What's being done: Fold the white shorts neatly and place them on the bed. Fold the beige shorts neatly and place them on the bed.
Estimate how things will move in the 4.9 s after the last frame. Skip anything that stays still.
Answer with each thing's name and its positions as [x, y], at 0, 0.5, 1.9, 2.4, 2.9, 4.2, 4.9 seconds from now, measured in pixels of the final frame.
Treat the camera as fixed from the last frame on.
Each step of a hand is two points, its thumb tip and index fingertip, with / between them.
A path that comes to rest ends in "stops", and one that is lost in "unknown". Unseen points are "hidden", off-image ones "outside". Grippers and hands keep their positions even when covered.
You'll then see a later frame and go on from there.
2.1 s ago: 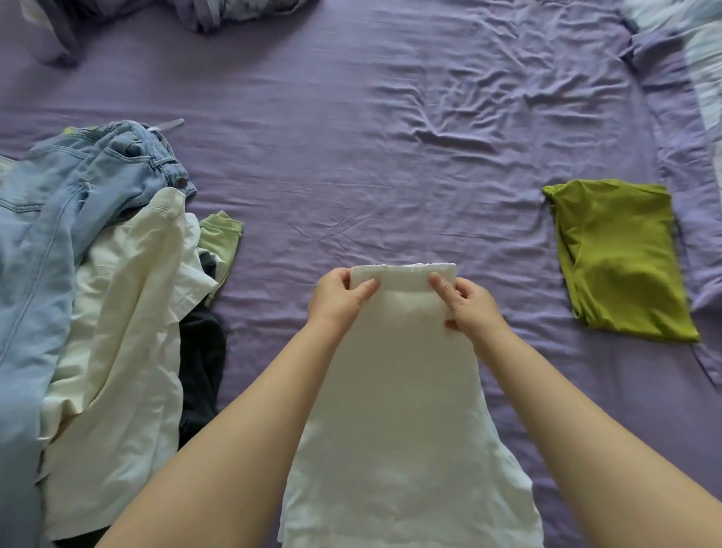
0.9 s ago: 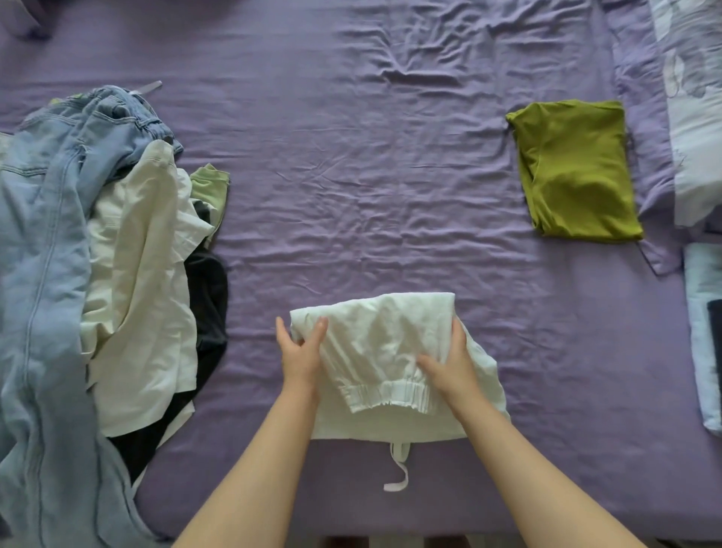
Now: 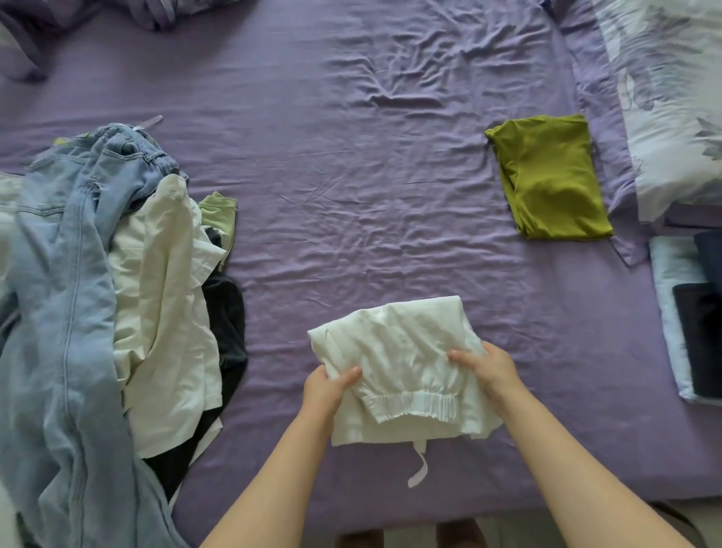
white drawstring shorts: [404, 371] [613, 347] outside outside hidden hidden hidden
beige buttoned shorts: [150, 282] [150, 282] [150, 282] [150, 282] [150, 282] [150, 282] [169, 244]
left hand: [360, 370]/[352, 367] [497, 311]/[469, 298] outside [673, 366]/[660, 368] outside [88, 336]/[105, 337] [146, 259]/[155, 260]
right hand: [445, 356]/[453, 350] [647, 321]/[665, 317] outside [702, 339]/[678, 318] outside/[362, 545] [157, 275]/[166, 288] [164, 195]/[166, 179]

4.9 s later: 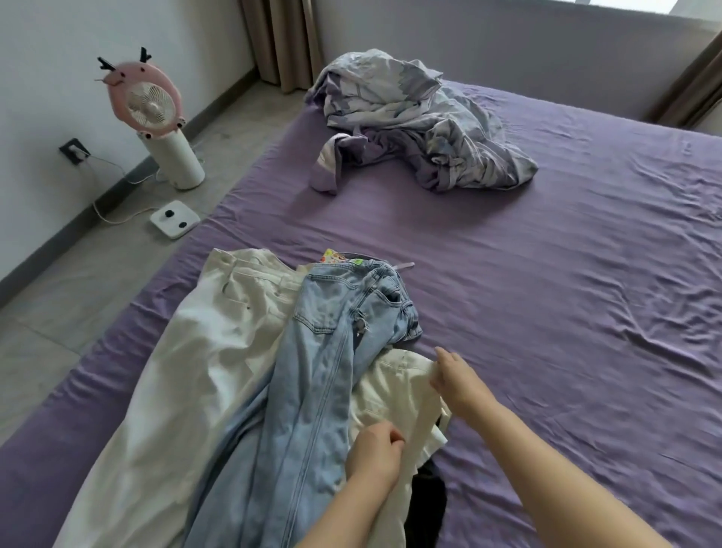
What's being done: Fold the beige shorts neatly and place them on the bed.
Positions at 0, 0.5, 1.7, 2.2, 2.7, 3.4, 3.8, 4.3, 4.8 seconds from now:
beige buttoned shorts: [395, 401] [388, 471] hidden hidden hidden hidden hidden hidden hidden
light blue jeans: [305, 401] [305, 401] [306, 477] [241, 508] [262, 394] outside stops
left hand: [397, 437]/[400, 436] [432, 409]/[400, 405] unknown
right hand: [434, 374]/[432, 352] [405, 370]/[401, 358] unknown

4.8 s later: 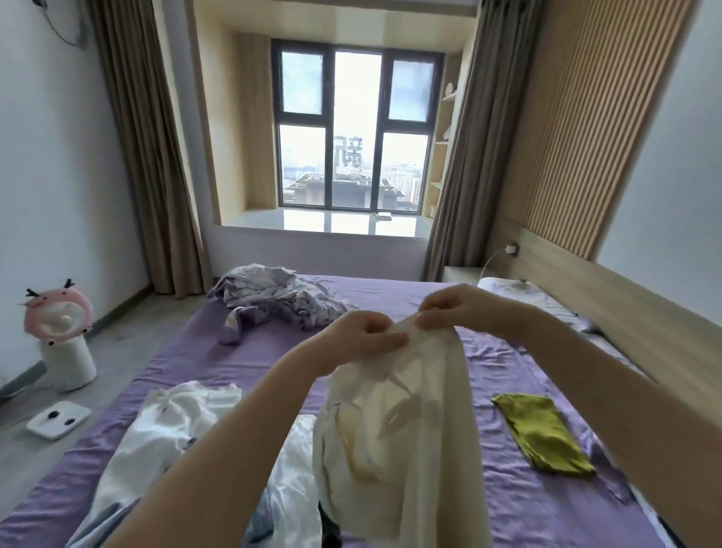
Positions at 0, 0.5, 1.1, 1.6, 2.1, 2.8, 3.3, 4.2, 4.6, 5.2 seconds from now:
beige buttoned shorts: [404, 441] [517, 458] [552, 460] [544, 442] [542, 413] [538, 411] [547, 405] [545, 406] [552, 420] [569, 416]
left hand: [409, 337]/[385, 346] [506, 359]/[498, 370] [526, 385]/[519, 394] [516, 406]/[506, 387] [437, 360]/[436, 362] [437, 303]/[446, 305] [452, 325]/[443, 292] [455, 312]/[455, 324] [542, 302]/[544, 317] [573, 314]/[572, 306]
right hand: [414, 321]/[413, 326] [548, 365]/[550, 375] [550, 361]/[543, 365] [561, 326]/[575, 332] [594, 318]/[616, 313] [604, 319]/[624, 320] [619, 306]/[637, 307] [609, 323]/[609, 320] [554, 327]/[552, 316] [576, 302]/[586, 290]

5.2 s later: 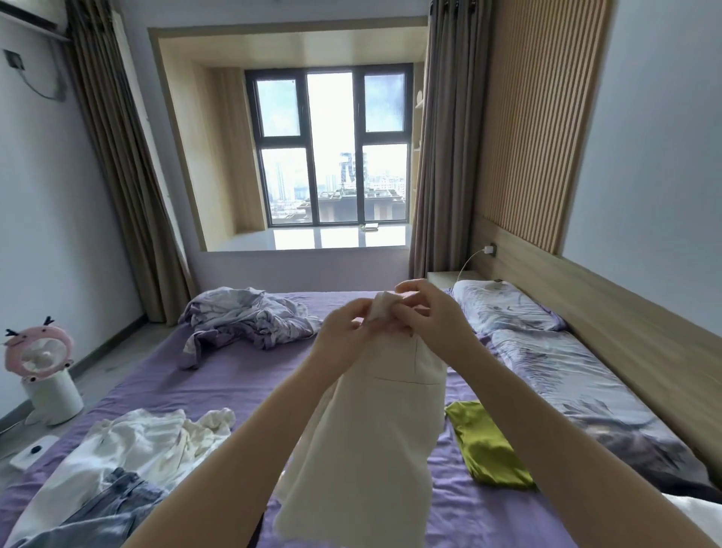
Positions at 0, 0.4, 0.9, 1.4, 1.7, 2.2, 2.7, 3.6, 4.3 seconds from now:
beige buttoned shorts: [370, 429] [372, 440] [370, 541] [355, 482] [361, 510] [360, 524] [355, 510] [360, 505] [364, 496]
left hand: [386, 318]/[387, 310] [358, 336]/[363, 327] [324, 453]/[320, 447] [327, 408]/[320, 404] [323, 504]/[307, 501] [312, 543]/[299, 537] outside [359, 522]/[363, 520] [370, 495]/[373, 497]
right hand: [390, 306]/[394, 293] [402, 393]/[404, 371] [381, 488]/[395, 481] [373, 430]/[384, 429] [388, 522]/[403, 510] [394, 533]/[404, 537] outside outside outside

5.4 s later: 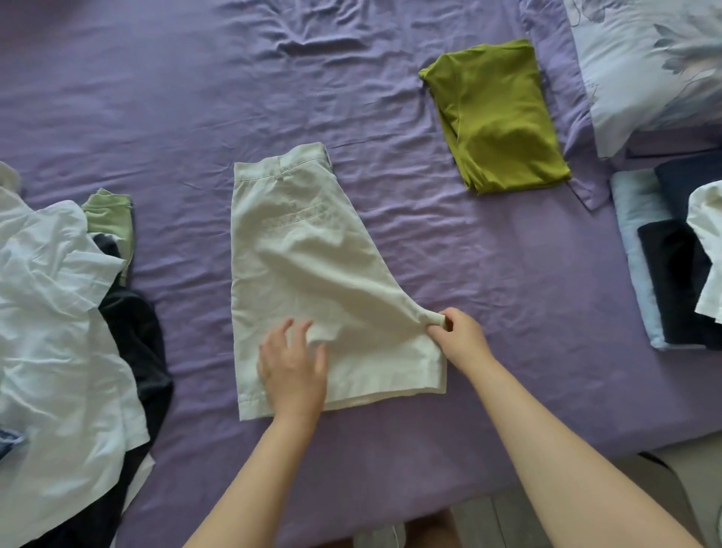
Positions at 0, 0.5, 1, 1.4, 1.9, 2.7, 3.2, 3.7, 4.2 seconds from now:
beige buttoned shorts: [316, 288] [320, 294] [319, 299] [322, 299] [317, 297] [312, 276] [288, 302] [317, 355] [324, 352]
left hand: [323, 346]/[308, 324] [277, 362]/[278, 351] [281, 390]/[284, 379] [269, 379]/[230, 365] [267, 296]/[256, 270] [260, 185]/[228, 183] [227, 177]/[229, 220] [271, 380]/[226, 347] [251, 289]/[209, 288]
right hand: [430, 328]/[437, 328] [423, 331]/[428, 331] [419, 356]/[426, 347] [413, 346]/[433, 306] [350, 294]/[352, 267] [299, 176]/[330, 158] [308, 149]/[316, 187] [351, 368]/[368, 328] [349, 368]/[374, 327]

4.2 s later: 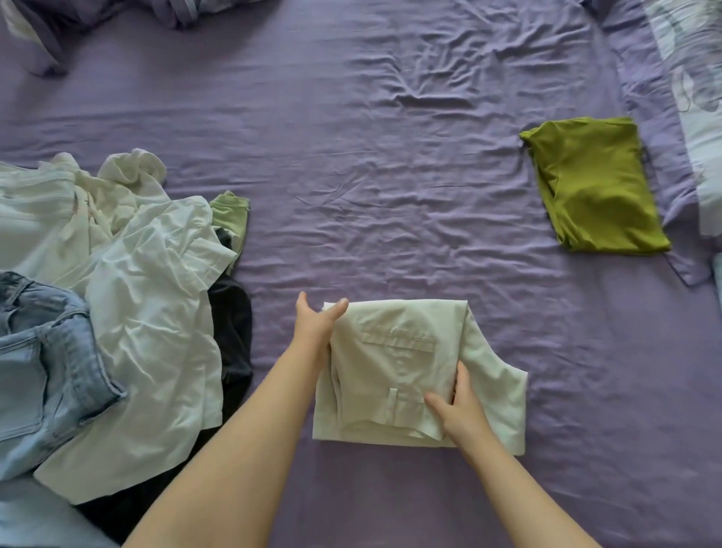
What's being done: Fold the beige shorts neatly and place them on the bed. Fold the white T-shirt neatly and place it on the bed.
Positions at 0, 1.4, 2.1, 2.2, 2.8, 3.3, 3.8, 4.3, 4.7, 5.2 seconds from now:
beige buttoned shorts: [406, 373] [624, 323] outside outside outside outside hidden hidden hidden hidden
white T-shirt: [152, 333] [152, 333] [152, 333] [152, 333] [152, 333] [152, 333] [152, 333] [152, 333] [152, 333] [158, 288]
left hand: [345, 299]/[302, 291] [501, 285]/[505, 283] outside outside outside outside [408, 390]/[407, 383] [173, 300]/[183, 299] [168, 256]/[149, 255] [208, 245]/[206, 226]
right hand: [424, 395]/[451, 359] outside outside outside outside outside [474, 355]/[452, 336] [233, 294]/[236, 285] [207, 250]/[208, 249] [187, 208]/[204, 207]

